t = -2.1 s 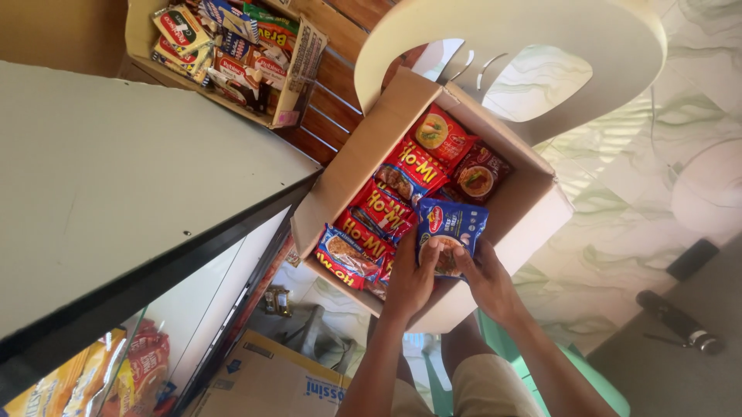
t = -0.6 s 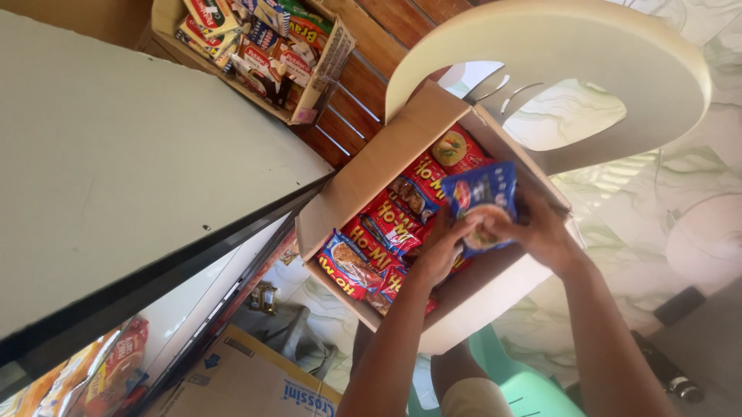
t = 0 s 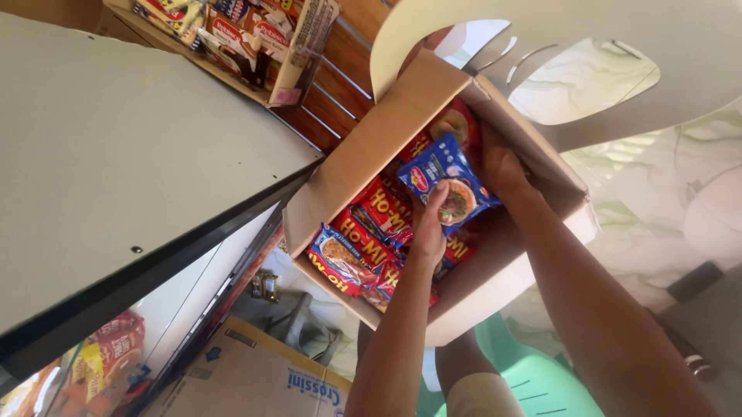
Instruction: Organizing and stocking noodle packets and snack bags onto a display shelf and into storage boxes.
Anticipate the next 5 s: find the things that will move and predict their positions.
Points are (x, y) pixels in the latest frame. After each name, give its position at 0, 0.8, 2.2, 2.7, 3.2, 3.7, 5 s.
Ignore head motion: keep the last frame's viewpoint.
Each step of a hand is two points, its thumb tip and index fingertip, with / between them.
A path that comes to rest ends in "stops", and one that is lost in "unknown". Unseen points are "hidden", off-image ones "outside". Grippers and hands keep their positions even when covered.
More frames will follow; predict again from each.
first bunch of blue noodle packets: (448, 188) (446, 210) (455, 162) (468, 141) (466, 149) (441, 244) (441, 244)
red noodle packet with yellow bowl picture: (454, 125) (454, 142) (408, 187) stops
left hand: (441, 187)/(456, 187) (431, 212)/(447, 217) (442, 161)/(457, 161) (453, 142)/(455, 141) (450, 162)/(456, 158) outside outside
right hand: (467, 149)/(480, 113) (455, 162)/(487, 139) (435, 213)/(436, 194) (468, 154)/(480, 142) (481, 174)/(502, 162) (378, 404)/(372, 377) outside

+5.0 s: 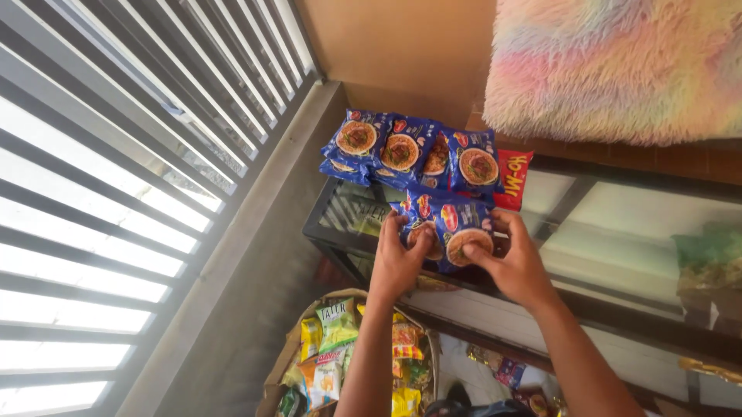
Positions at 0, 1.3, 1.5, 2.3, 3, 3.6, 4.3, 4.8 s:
second bunch of blue noodle packets: (448, 228) (492, 234) (497, 239) (678, 334) outside outside outside outside
left hand: (424, 229)/(396, 209) (501, 293)/(460, 189) (500, 301)/(474, 193) (711, 402)/(642, 260) outside outside outside outside
right hand: (470, 243)/(488, 212) (490, 275)/(526, 203) (490, 289)/(531, 207) (647, 391)/(725, 308) outside outside outside outside

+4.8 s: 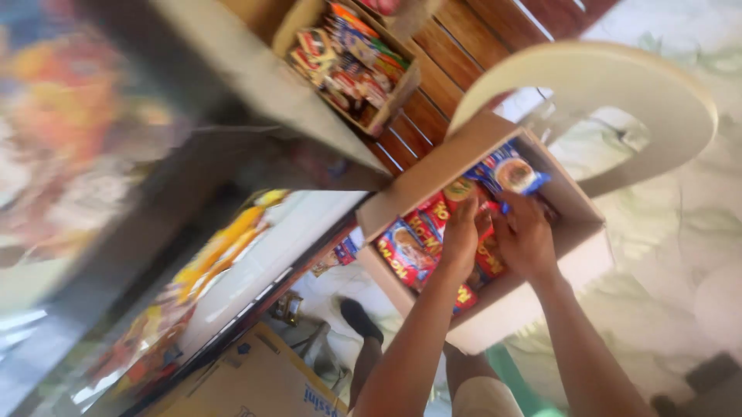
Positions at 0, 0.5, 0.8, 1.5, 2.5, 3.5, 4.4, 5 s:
third bunch of blue noodle packets: hidden hidden hidden hidden outside outside outside (423, 348)
left hand: (465, 196)/(480, 196) outside outside outside outside outside outside (407, 330)/(403, 286)
right hand: (500, 215)/(502, 196) outside outside outside outside outside outside (433, 358)/(441, 316)

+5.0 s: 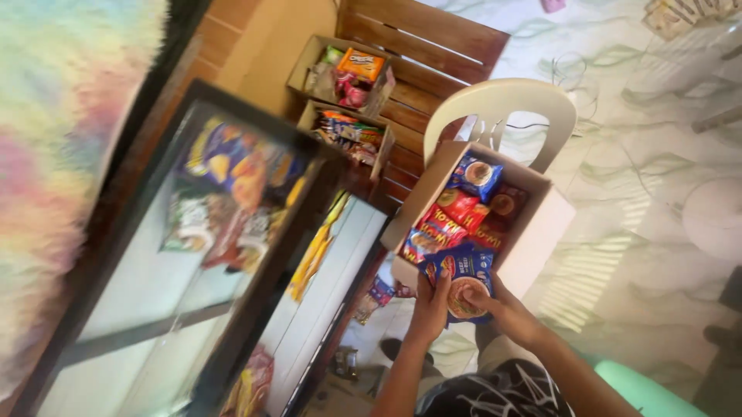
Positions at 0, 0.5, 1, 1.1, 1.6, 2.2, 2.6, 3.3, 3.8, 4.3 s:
third bunch of blue noodle packets: (460, 284) (480, 229) (451, 198) (452, 198) (462, 197) (458, 189) stops
left hand: (446, 275)/(435, 257) (473, 220)/(466, 225) (456, 203)/(456, 208) (455, 202)/(461, 202) (460, 208)/(465, 215) (364, 277)/(360, 269) outside outside outside outside
right hand: (470, 290)/(469, 272) (487, 228)/(495, 213) (466, 191)/(467, 172) (464, 192)/(465, 174) (475, 195)/(475, 176) (382, 268)/(376, 262) outside outside outside outside

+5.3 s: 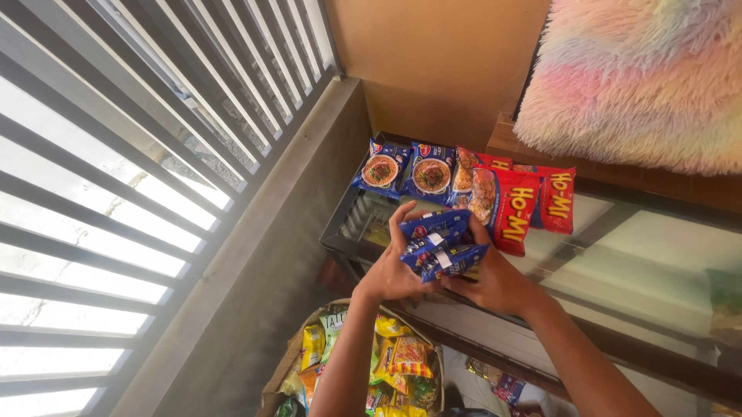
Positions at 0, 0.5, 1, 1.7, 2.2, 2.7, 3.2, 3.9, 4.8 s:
fourth bunch of blue noodle packets: (442, 243) (478, 271) outside outside outside outside outside outside outside
left hand: (445, 282)/(410, 200) (481, 306)/(447, 231) outside outside outside outside outside outside (371, 158)/(349, 142)
right hand: (443, 283)/(466, 209) (478, 316)/(502, 233) outside outside outside outside outside outside (423, 177)/(430, 146)

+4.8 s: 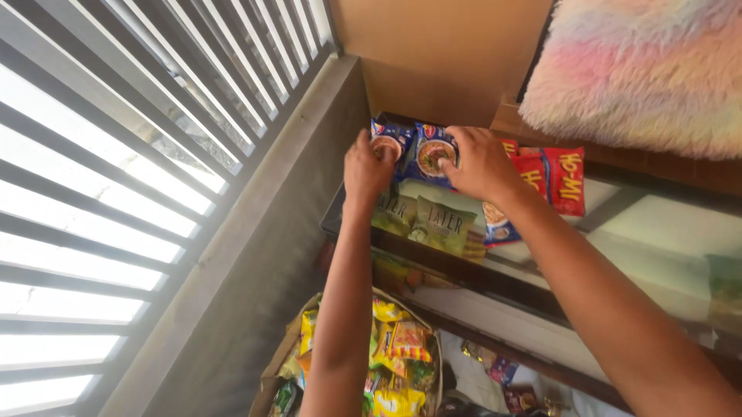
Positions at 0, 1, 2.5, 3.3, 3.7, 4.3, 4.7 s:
fifth bunch of blue noodle packets: (413, 153) (410, 177) outside outside outside outside outside
left hand: (384, 144)/(360, 127) (411, 173)/(384, 152) outside outside outside outside outside
right hand: (441, 165)/(449, 131) (416, 206)/(434, 147) outside outside outside outside outside

